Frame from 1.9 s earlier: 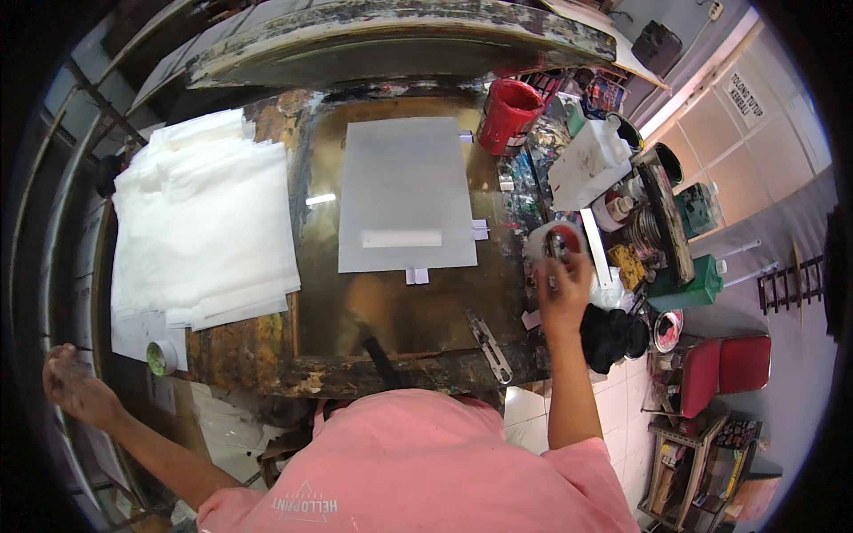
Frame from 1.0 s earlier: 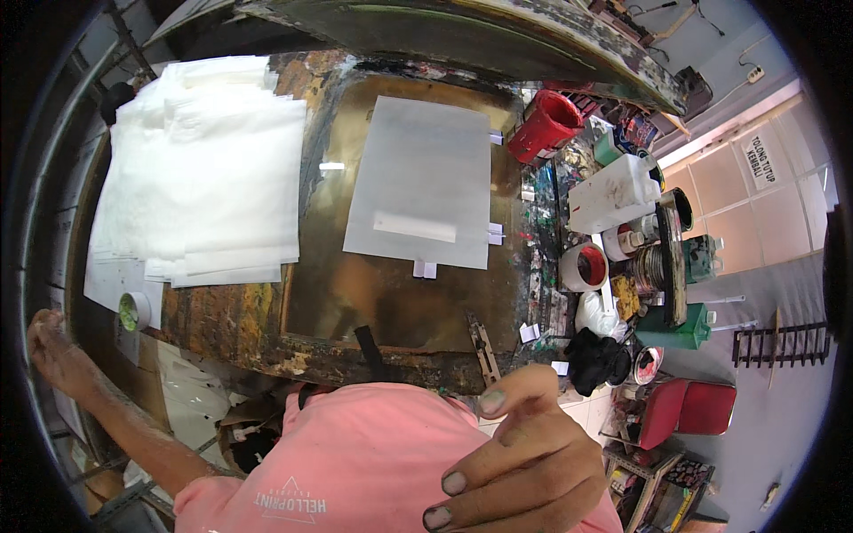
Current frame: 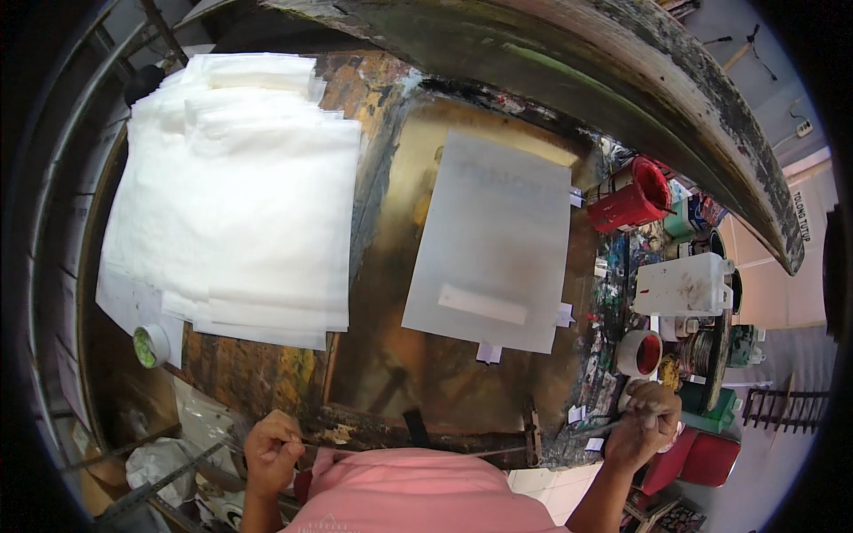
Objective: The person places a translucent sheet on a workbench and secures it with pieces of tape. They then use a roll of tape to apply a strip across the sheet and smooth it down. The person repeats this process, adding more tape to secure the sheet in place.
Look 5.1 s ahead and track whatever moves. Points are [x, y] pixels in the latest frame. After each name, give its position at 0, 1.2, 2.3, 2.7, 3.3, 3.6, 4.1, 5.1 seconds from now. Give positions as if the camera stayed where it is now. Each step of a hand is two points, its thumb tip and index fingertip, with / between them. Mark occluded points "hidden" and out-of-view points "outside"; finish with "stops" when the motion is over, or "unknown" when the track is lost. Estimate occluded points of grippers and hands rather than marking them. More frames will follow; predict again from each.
long clear tape strip: [460, 452] [355, 330] [392, 412] [405, 423] [424, 429] [426, 424] [378, 439] [383, 407]
left hand: [302, 445]/[288, 440] [217, 434]/[213, 435] [219, 453]/[212, 449] [218, 464]/[208, 455] [252, 462]/[242, 456] [237, 461]/[226, 452] [205, 456]/[196, 450] [207, 450]/[200, 445]
right hand: [646, 415]/[648, 407] [429, 245]/[430, 228] [538, 374]/[547, 337] [546, 408]/[569, 355] [594, 365]/[600, 361] [573, 371]/[578, 362] [505, 382]/[512, 352] [483, 367]/[493, 337]

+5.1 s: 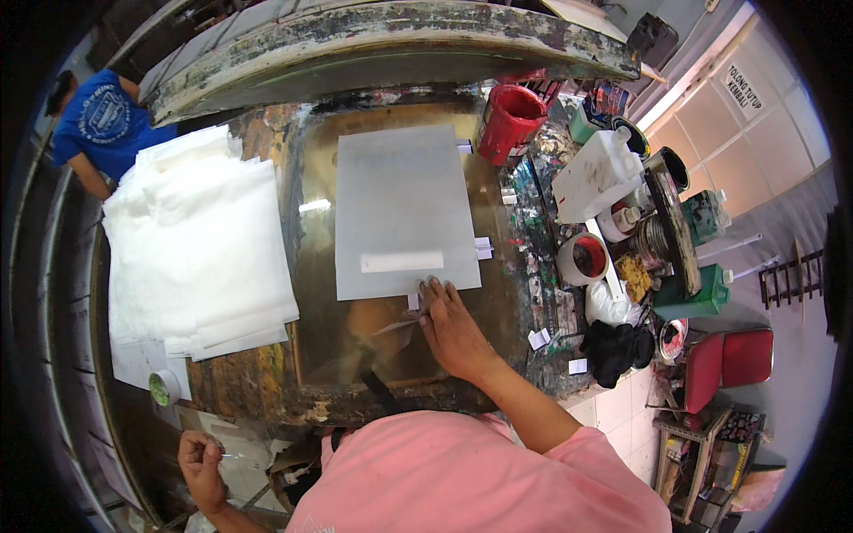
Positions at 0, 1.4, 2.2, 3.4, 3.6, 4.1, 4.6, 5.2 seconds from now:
long clear tape strip: [340, 370] [329, 224] [343, 235] [338, 243] [341, 235] stops
left hand: [211, 440]/[208, 442] [336, 330]/[323, 326] [343, 326]/[329, 325] stops
right hand: [427, 319]/[427, 290] [352, 129]/[349, 124] [353, 127]/[349, 121] [351, 127]/[347, 119] [351, 130]/[348, 123] [352, 132]/[350, 125] [353, 132]/[348, 124] [353, 134]/[354, 119]

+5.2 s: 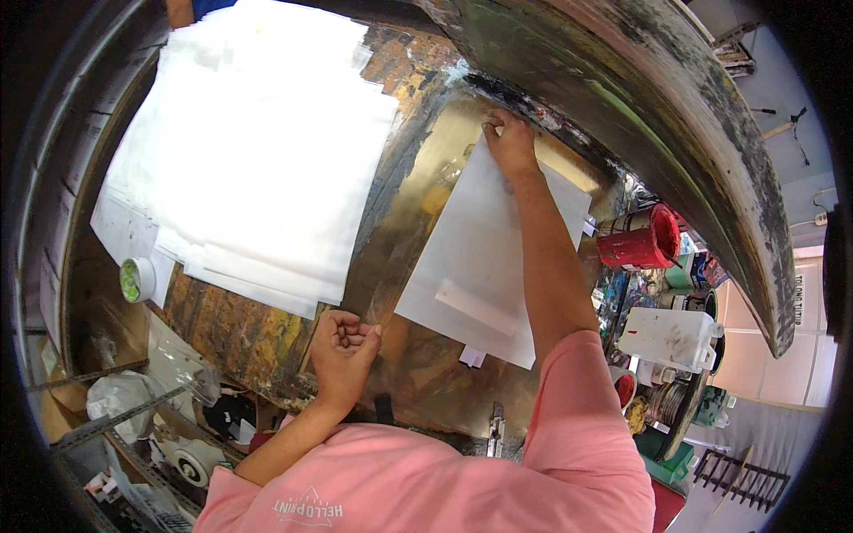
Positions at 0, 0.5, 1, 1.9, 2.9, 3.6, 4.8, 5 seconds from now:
long clear tape strip: [424, 221] [423, 221] [425, 223] [426, 234] [421, 240] [418, 251] [429, 230] [429, 226]
left hand: [376, 329]/[355, 320] [375, 330]/[356, 321] [375, 329]/[355, 322] [379, 327]/[357, 315] [382, 324]/[358, 307] [381, 328]/[357, 303] [376, 311]/[367, 283] [374, 307]/[356, 280]
right hand: [484, 125]/[493, 110] [480, 124]/[503, 100] [461, 146]/[473, 115] [426, 242]/[438, 178] unknown

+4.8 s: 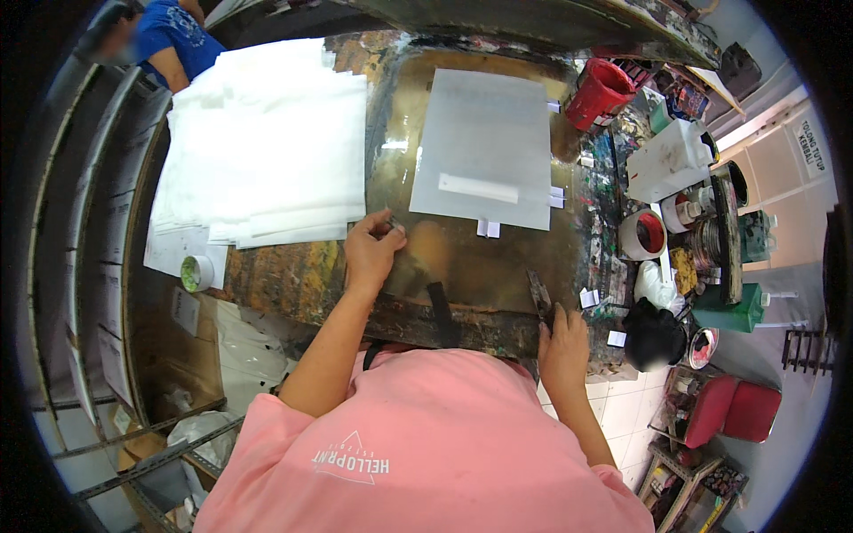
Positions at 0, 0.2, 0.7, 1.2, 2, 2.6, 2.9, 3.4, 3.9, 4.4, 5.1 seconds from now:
metal utility knife: [541, 300] [543, 303] [418, 230] [408, 224] [493, 302] [498, 305] stops
left hand: [400, 228]/[387, 211] [396, 224]/[377, 211] [397, 227]/[376, 215] [397, 232]/[377, 220] [378, 231]/[355, 220] [296, 293]/[281, 281] [275, 324]/[257, 315] [255, 307]/[257, 305] [243, 307]/[242, 305] [399, 283]/[388, 243] [457, 273]/[451, 214]
right hand: [544, 327]/[560, 305] [544, 328]/[552, 313] [447, 254]/[425, 222] [440, 247]/[411, 221] [514, 319]/[501, 292] [390, 260]/[396, 201] [397, 255]/[398, 200] [430, 297]/[445, 217] [584, 304]/[595, 273] [494, 279]/[504, 260] [478, 233]/[493, 240]

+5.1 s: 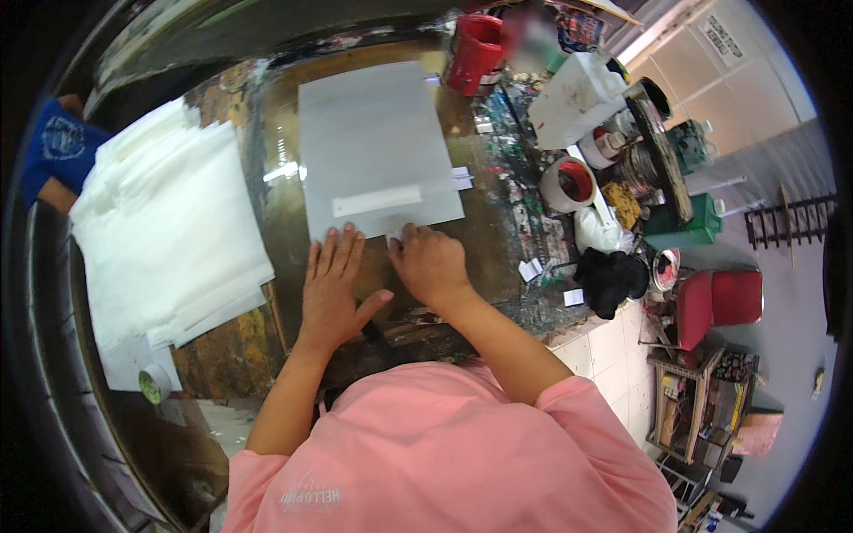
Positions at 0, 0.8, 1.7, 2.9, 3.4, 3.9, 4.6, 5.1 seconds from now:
clear tape roll with red core: [568, 184] [568, 184] [574, 182] [402, 309] [532, 247] [532, 242] [619, 429] [622, 440]
small white folded tab: [396, 240] [454, 207] [495, 166] stops
clear tape strip: hidden hidden hidden hidden [392, 269] [391, 281] outside outside
left hand: [386, 293]/[358, 235] [397, 285]/[372, 229] [443, 280]/[422, 222] [362, 307]/[359, 306] [291, 278]/[293, 282] [282, 299]/[281, 296] [122, 516]/outside [120, 508]/[134, 526]
right hand: [393, 243]/[411, 244] [462, 223]/[462, 219] [575, 211]/[578, 197] [419, 328]/[434, 303] [531, 257]/[542, 237] [529, 263]/[537, 237] [551, 477]/[597, 466] [544, 444]/[585, 434]

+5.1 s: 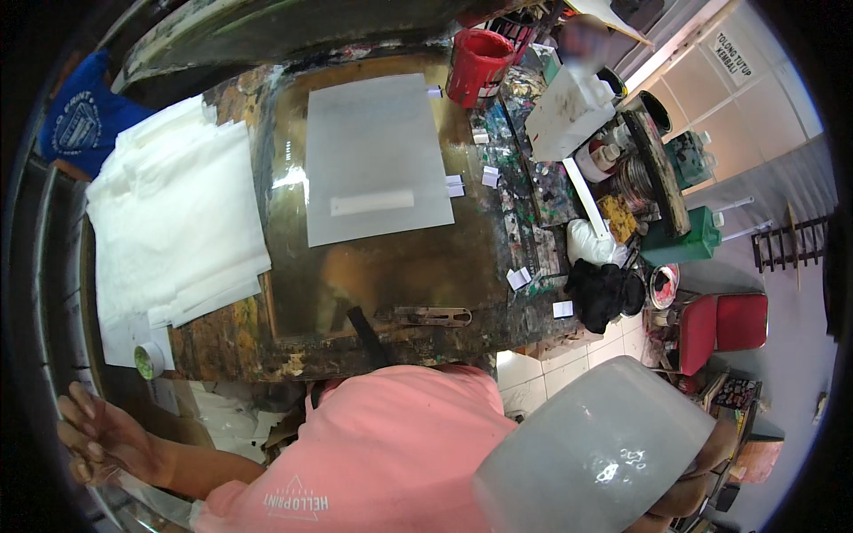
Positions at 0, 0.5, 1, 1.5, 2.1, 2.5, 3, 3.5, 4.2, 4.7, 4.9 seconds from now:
clear tape roll with red core: [593, 450] [558, 198] [558, 189] stops
clear tape strip: [167, 504] [166, 467] [169, 444] [334, 318] [383, 255] stops
left hand: [89, 450]/[99, 470] [99, 430]/[93, 427] [103, 413]/[103, 403] [191, 304]/[193, 305] [308, 255]/[305, 263] stops
right hand: [509, 447]/[554, 441] [540, 219]/[560, 213] [460, 531]/[459, 486] [469, 294]/[474, 281] [462, 229]/[469, 239] [458, 230]/[468, 241] stops

